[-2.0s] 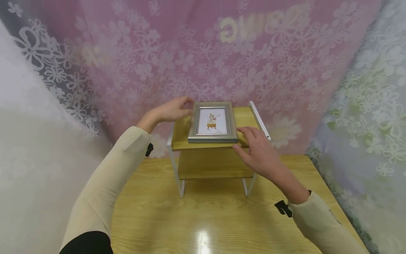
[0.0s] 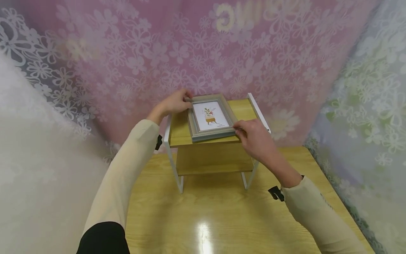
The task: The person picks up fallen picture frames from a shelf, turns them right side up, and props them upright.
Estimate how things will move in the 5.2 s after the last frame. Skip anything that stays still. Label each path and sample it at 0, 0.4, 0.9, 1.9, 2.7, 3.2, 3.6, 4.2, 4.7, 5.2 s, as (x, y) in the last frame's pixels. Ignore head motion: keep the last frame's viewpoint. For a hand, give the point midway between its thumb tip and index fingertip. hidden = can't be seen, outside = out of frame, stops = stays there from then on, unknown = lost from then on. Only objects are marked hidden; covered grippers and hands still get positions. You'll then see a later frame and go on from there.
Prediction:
silver picture frame with plant print: (211, 117) (209, 116) (206, 112) (204, 106) (212, 100) (216, 98) (219, 99) (225, 99) (230, 97) (234, 96)
left hand: (197, 102) (192, 102) (185, 96) (181, 93) (195, 89) (204, 89) (209, 91) (221, 92) (235, 91) (244, 95)
right hand: (238, 130) (239, 128) (239, 123) (242, 118) (244, 109) (243, 104) (243, 104) (243, 105) (241, 102) (242, 99)

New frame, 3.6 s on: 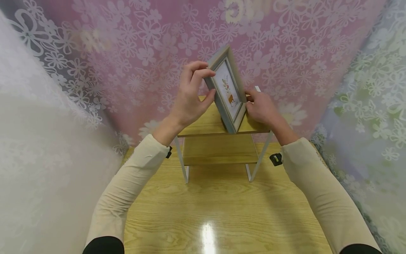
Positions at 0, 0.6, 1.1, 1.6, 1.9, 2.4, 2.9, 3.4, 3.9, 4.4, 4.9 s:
silver picture frame with plant print: (226, 90) (232, 89) (237, 87) (242, 87) stops
left hand: (217, 81) (229, 81) (243, 81) (252, 85) (252, 86) (245, 92) (235, 101) (237, 108) (236, 109) (233, 109) (227, 109)
right hand: (249, 96) (249, 97) (247, 94) (248, 91) (248, 92) (247, 93) (247, 93) (246, 93) (244, 89) unknown

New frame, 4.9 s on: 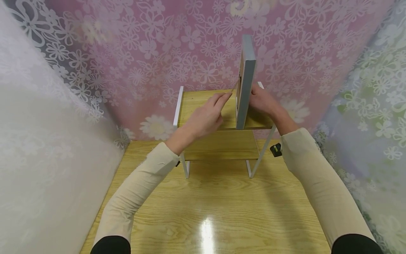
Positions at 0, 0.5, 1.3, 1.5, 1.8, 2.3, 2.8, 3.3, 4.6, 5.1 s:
silver picture frame with plant print: (246, 82) (244, 82) (243, 82) (243, 82) (246, 80) (243, 80) (237, 79) (230, 81) (222, 81) (222, 81)
left hand: (230, 104) (226, 103) (236, 103) (246, 109) (245, 107) (243, 106) (234, 105) (226, 103) (217, 100) (212, 97)

